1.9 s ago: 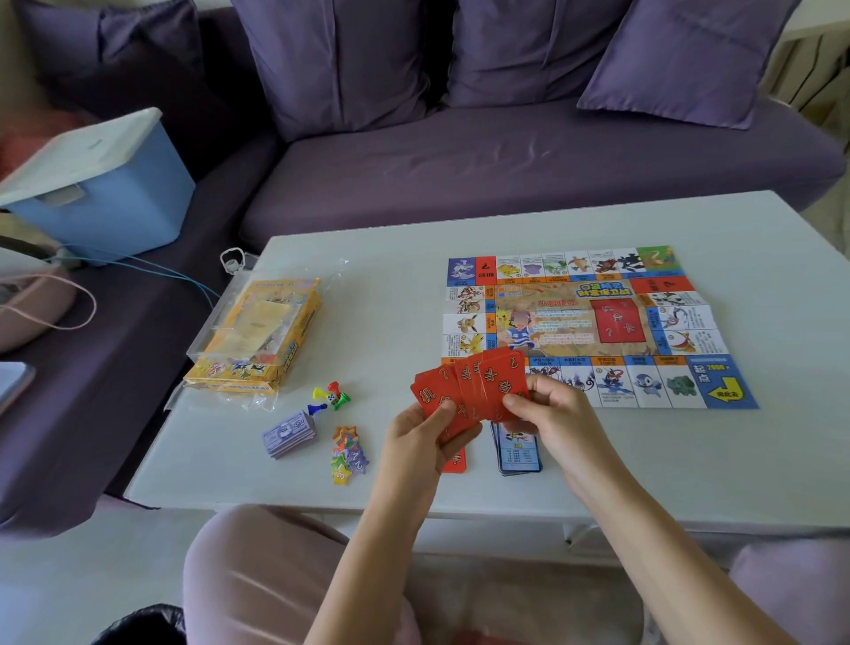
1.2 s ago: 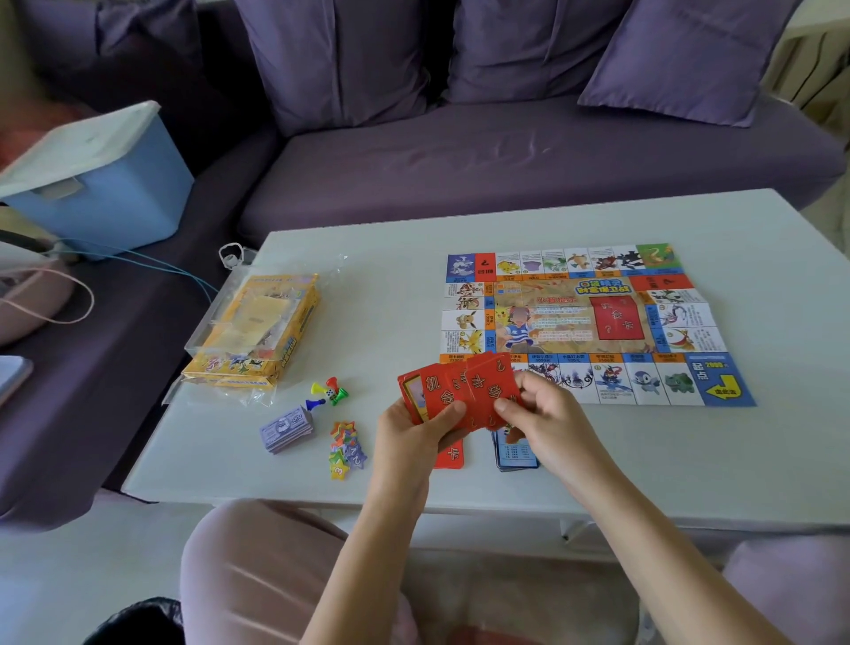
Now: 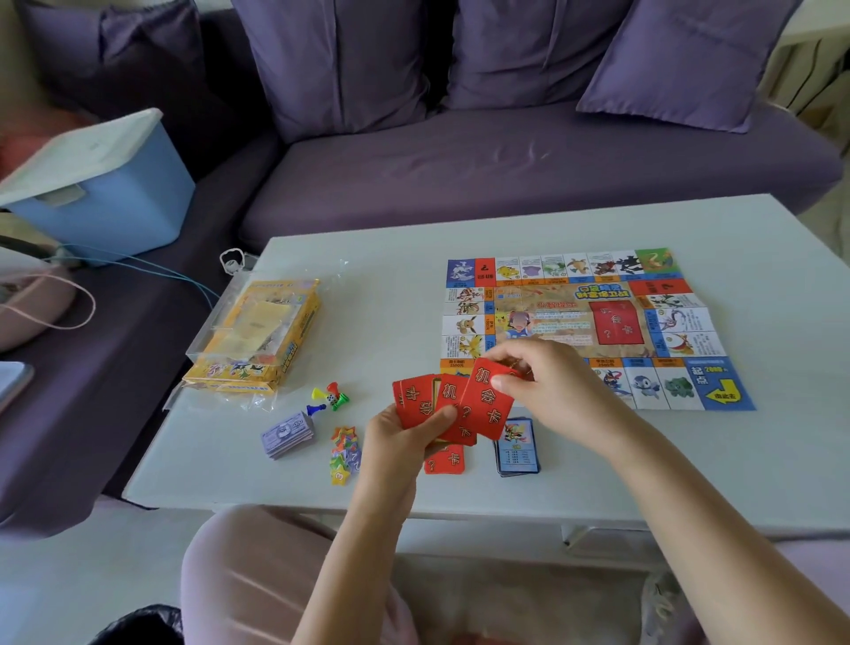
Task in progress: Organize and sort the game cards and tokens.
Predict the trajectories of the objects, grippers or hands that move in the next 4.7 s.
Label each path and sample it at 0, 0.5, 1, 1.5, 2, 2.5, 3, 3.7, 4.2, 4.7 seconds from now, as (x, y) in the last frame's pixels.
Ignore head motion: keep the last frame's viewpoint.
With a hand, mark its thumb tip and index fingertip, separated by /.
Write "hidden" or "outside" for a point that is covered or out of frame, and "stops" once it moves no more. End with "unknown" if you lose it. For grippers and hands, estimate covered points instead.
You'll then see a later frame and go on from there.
bunch of red game cards: (452, 404) (445, 416) (387, 423) (387, 438) (393, 445) (388, 437) (428, 426) (438, 420) (461, 404) (450, 408)
stack of red cards: (445, 459) (445, 459) (445, 459) (445, 459) (433, 451) (431, 445) (465, 452) stops
yellow character card: hidden hidden (409, 431) (398, 436) (403, 439) (396, 436) (502, 406) (515, 447) (512, 453) (512, 453)
left hand: (454, 408)/(444, 397) (446, 419)/(449, 405) (405, 430)/(406, 422) (398, 439)/(395, 434) (401, 442)/(407, 441) (394, 436)/(397, 436) (429, 419)/(449, 419) (453, 420)/(458, 414) (440, 401)/(463, 396) (436, 400)/(444, 392)
right hand: (490, 370)/(478, 353) (468, 385)/(453, 367) (458, 393)/(456, 376) (450, 404)/(449, 378) (448, 474)/(426, 421) (436, 457)/(418, 402) (508, 407)/(507, 412) (489, 417)/(506, 430) (478, 411)/(495, 422) (482, 419)/(481, 423)

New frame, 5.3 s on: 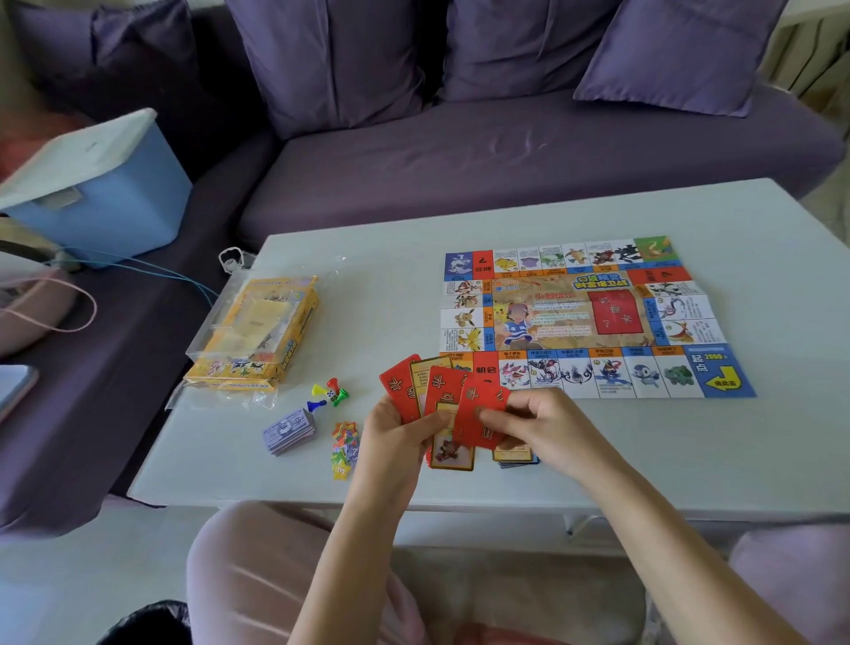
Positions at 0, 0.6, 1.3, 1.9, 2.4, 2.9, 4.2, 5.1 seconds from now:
bunch of red game cards: (444, 403) (459, 403) (446, 405) (440, 408) (442, 388) (445, 396) (386, 412) (376, 410)
stack of red cards: (455, 443) (455, 443) (455, 443) (455, 443) (455, 443) (455, 443) (455, 443) (429, 437)
yellow character card: hidden hidden hidden (439, 383) (435, 380) (438, 385) (390, 392) (379, 388)
left hand: (449, 412)/(443, 387) (457, 417)/(454, 401) (457, 418)/(458, 401) (455, 406)/(445, 400) (437, 399)/(438, 397) (451, 414)/(447, 401) (392, 430)/(402, 415) (386, 424)/(392, 409)
right hand: (477, 414)/(476, 421) (491, 386)/(483, 380) (457, 403)/(469, 374) (470, 385)/(466, 379) (488, 367)/(478, 370) (483, 372)/(475, 379) (443, 404)/(435, 391) (418, 452)/(417, 403)

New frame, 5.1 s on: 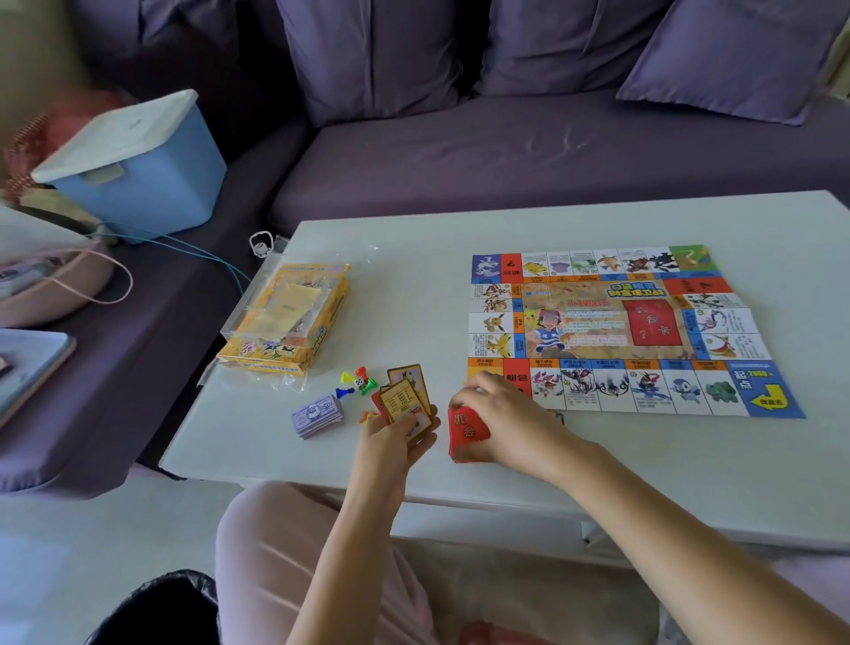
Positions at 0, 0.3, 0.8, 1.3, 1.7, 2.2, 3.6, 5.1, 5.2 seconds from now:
bunch of red game cards: (405, 402) (442, 396) (454, 388) (462, 386) (474, 403) (457, 395) (481, 390) (488, 405) (491, 405)
stack of red cards: (467, 432) (484, 449) stops
yellow character card: (409, 380) (448, 372) (490, 374) (497, 359) (490, 382) (526, 326) (515, 394) (548, 447) (548, 447)
left hand: (415, 416)/(422, 401) (459, 414)/(461, 403) (445, 387)/(460, 383) (468, 401)/(469, 393) (489, 434)/(490, 413) (471, 420)/(476, 396) (500, 411)/(508, 392) (504, 420)/(508, 407) (511, 420)/(509, 407)
right hand: (446, 447)/(446, 397) (453, 389)/(462, 379) (497, 388)/(500, 389) (505, 377)/(507, 382) (501, 366)/(506, 363) (544, 339)/(544, 324) (531, 384)/(525, 391) (520, 393)/(514, 375) (512, 395)/(514, 389)

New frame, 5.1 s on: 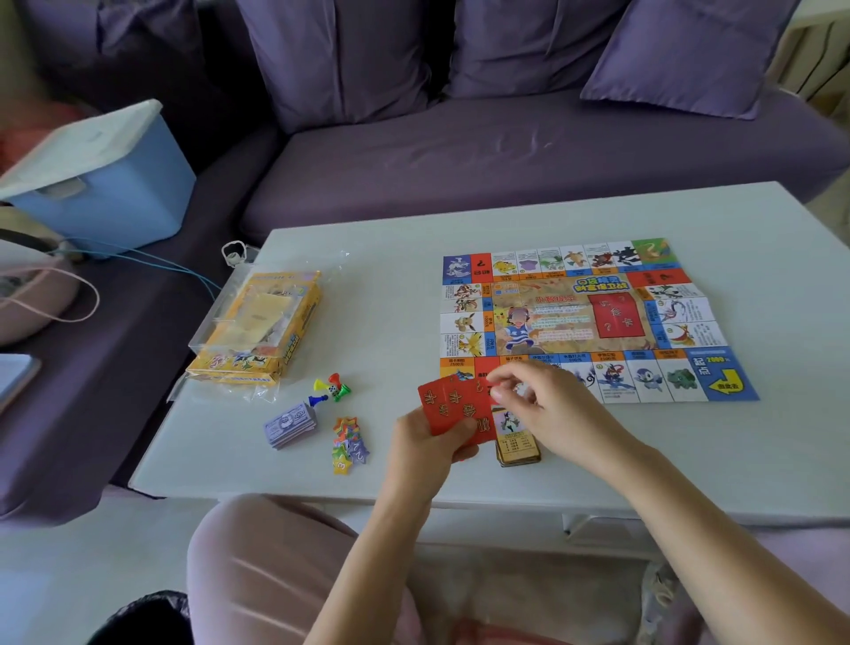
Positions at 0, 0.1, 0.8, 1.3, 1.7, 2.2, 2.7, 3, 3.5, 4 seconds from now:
bunch of red game cards: (457, 406) (459, 406) (484, 409) (466, 414) (456, 419) (445, 431) hidden hidden hidden hidden
stack of red cards: (447, 451) (447, 451) (447, 451) (447, 451) (447, 451) (447, 451) (447, 447) (446, 443) (392, 413) (323, 332)
stack of character cards: (517, 442) (517, 442) (517, 442) (517, 442) (517, 442) (517, 442) (512, 446) (503, 440) (469, 401) (378, 318)
left hand: (473, 419)/(475, 406) (479, 419)/(476, 407) (478, 413)/(487, 414) (453, 399)/(451, 398) (437, 423)/(427, 418) (434, 418)/(406, 422) (454, 444)/(422, 419) (449, 449)/(422, 426) (400, 408)/(399, 377) (316, 327)/(330, 306)
right hand: (486, 392)/(481, 375) (478, 395)/(481, 389) (489, 389)/(502, 414) (471, 391)/(434, 377) (449, 387)/(427, 384) (480, 395)/(496, 381) (510, 463)/(535, 413) (518, 449)/(523, 402) (452, 416)/(460, 399) (371, 318)/(392, 307)

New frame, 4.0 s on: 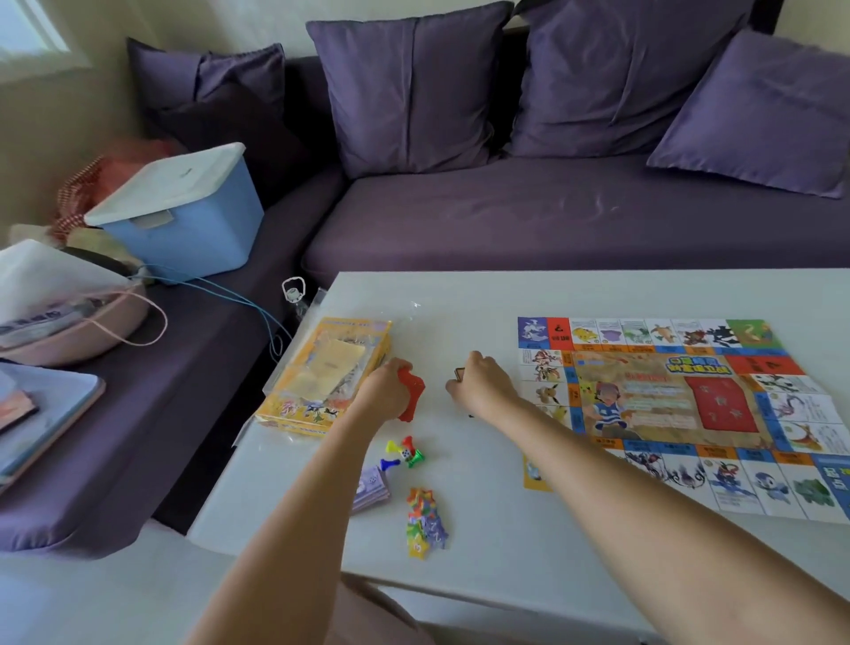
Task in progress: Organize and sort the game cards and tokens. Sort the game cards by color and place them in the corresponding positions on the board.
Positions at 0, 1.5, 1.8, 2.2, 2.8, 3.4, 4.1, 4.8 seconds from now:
stack of red cards: (408, 394) (250, 478) (258, 479) (245, 494) stops
stack of character cards: (462, 382) (295, 503) (303, 498) stops
pile of colorful star tokens: (424, 521) (424, 521) (424, 521) (423, 523) (439, 489) (441, 400) (446, 411) (450, 413)
left hand: (393, 384)/(406, 361) (265, 478)/(260, 459) (266, 475)/(264, 455) (298, 455)/(299, 434) (418, 449)/(429, 424) (415, 443)/(420, 445) (435, 410)/(434, 385) (432, 398)/(426, 372)
right hand: (450, 379)/(469, 369) (287, 458)/(307, 445) (296, 432)/(316, 429) (384, 513)/(396, 488) (428, 506)/(431, 490) (429, 397)/(437, 375) (452, 441)/(446, 425) (481, 441)/(459, 414)

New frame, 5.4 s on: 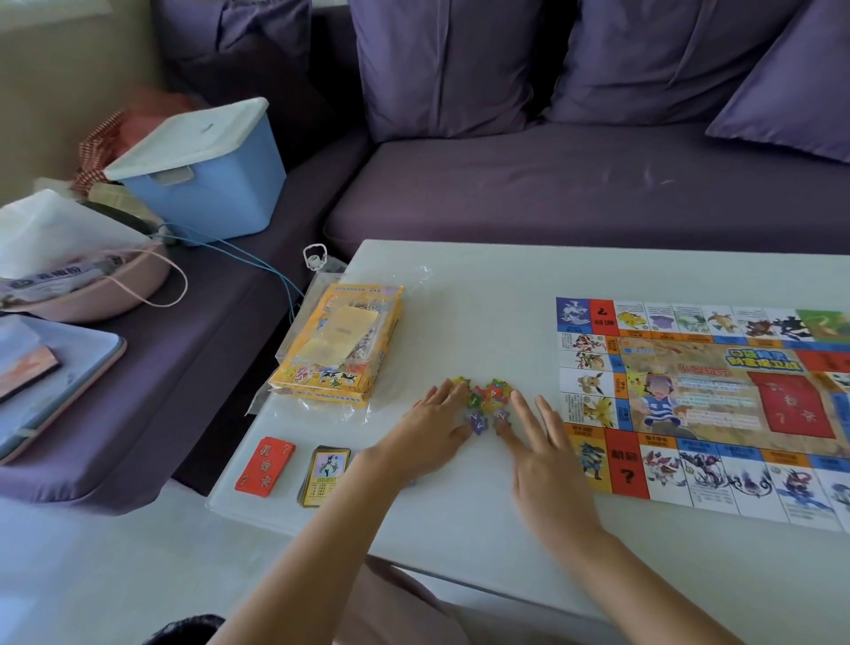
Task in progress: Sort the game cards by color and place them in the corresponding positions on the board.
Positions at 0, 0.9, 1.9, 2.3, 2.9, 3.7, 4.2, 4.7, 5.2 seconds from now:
pile of colorful star tokens: (481, 402) (485, 417) (488, 410) (497, 408) (490, 407) (491, 411) stops
left hand: (468, 423)/(465, 379) (445, 453)/(482, 416) (484, 434)/(496, 410) (511, 427)/(506, 381) (503, 442)/(500, 399) (503, 445)/(485, 389) (500, 455)/(476, 396) (495, 461)/(486, 407) (500, 452)/(485, 395)
right hand: (529, 469)/(503, 416) (501, 475)/(498, 440) (535, 471)/(527, 462) (532, 394)/(517, 387) (515, 397)/(496, 368) (549, 404)/(492, 373) (555, 408)/(488, 380) (542, 420)/(486, 402) (548, 425)/(492, 399)

